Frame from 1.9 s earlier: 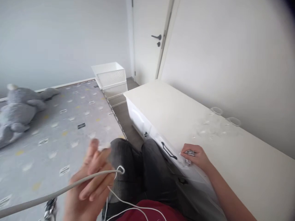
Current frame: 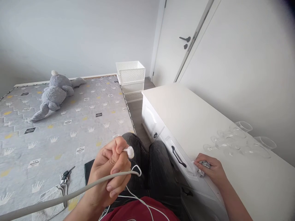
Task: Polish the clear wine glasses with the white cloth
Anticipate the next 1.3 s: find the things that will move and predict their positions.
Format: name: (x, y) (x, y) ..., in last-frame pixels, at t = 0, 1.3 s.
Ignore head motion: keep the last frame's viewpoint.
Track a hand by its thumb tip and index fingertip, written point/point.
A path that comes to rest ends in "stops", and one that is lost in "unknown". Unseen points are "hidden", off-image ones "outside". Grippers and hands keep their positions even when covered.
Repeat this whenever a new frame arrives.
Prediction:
white wired earbud: (130, 152) (129, 144)
left hand: (121, 149)/(118, 155) (120, 149)/(124, 138)

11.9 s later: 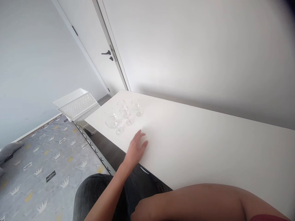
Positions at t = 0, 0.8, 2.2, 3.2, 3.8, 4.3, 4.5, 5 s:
white cloth: hidden (109, 183) (121, 173) (171, 132) (171, 136) (171, 139) stops
clear wine glass: (114, 123) (114, 123) (113, 122) (160, 133) (162, 138) stops
left hand: (146, 140)/(146, 134) (92, 188)/(101, 187) (118, 127)/(113, 125) (159, 140)/(156, 130) (160, 144)/(156, 132) stops
right hand: outside (125, 166)/(135, 166) (125, 163)/(127, 160) (168, 136)/(171, 134) (169, 136)/(166, 121) (172, 133)/(166, 124) (170, 132)/(161, 130) (168, 134)/(163, 134)

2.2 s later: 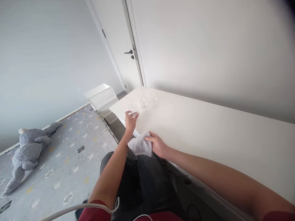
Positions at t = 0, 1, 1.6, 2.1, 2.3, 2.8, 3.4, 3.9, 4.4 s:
white cloth: (141, 145) (185, 121) (185, 124) (185, 126) (184, 128) (184, 127) (177, 120) (180, 123) (185, 120)
clear wine glass: (133, 109) (174, 122) (176, 126) (176, 126) (176, 127) (175, 127) (173, 122) (175, 120) (178, 124)
left hand: (137, 114)/(133, 112) (172, 128)/(170, 120) (174, 131)/(171, 121) (174, 131)/(171, 122) (174, 132)/(171, 122) (174, 131)/(171, 121) (171, 126)/(168, 128) (168, 123)/(169, 121) (171, 128)/(172, 126)
right hand: (144, 138)/(145, 138) (182, 123)/(185, 122) (183, 122)/(181, 111) (186, 120)/(181, 113) (185, 119)/(176, 118) (182, 121)/(177, 122) (175, 132)/(168, 125) (185, 121)/(179, 114) (179, 127)/(180, 114)

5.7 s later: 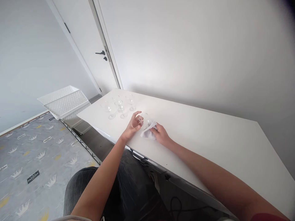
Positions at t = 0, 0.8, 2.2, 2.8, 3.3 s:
white cloth: (148, 129) (158, 119) (159, 158) (157, 157) (155, 137)
clear wine glass: (144, 121) (139, 118) (155, 106) (168, 109) (168, 109)
left hand: (143, 127)/(144, 115) (142, 118)/(134, 113) (159, 107)/(151, 101) (172, 114)/(165, 105) (134, 113)/(131, 115)
right hand: (149, 127)/(149, 128) (162, 117)/(158, 118) (156, 161)/(153, 159) (154, 159)/(150, 157) (153, 132)/(150, 133)

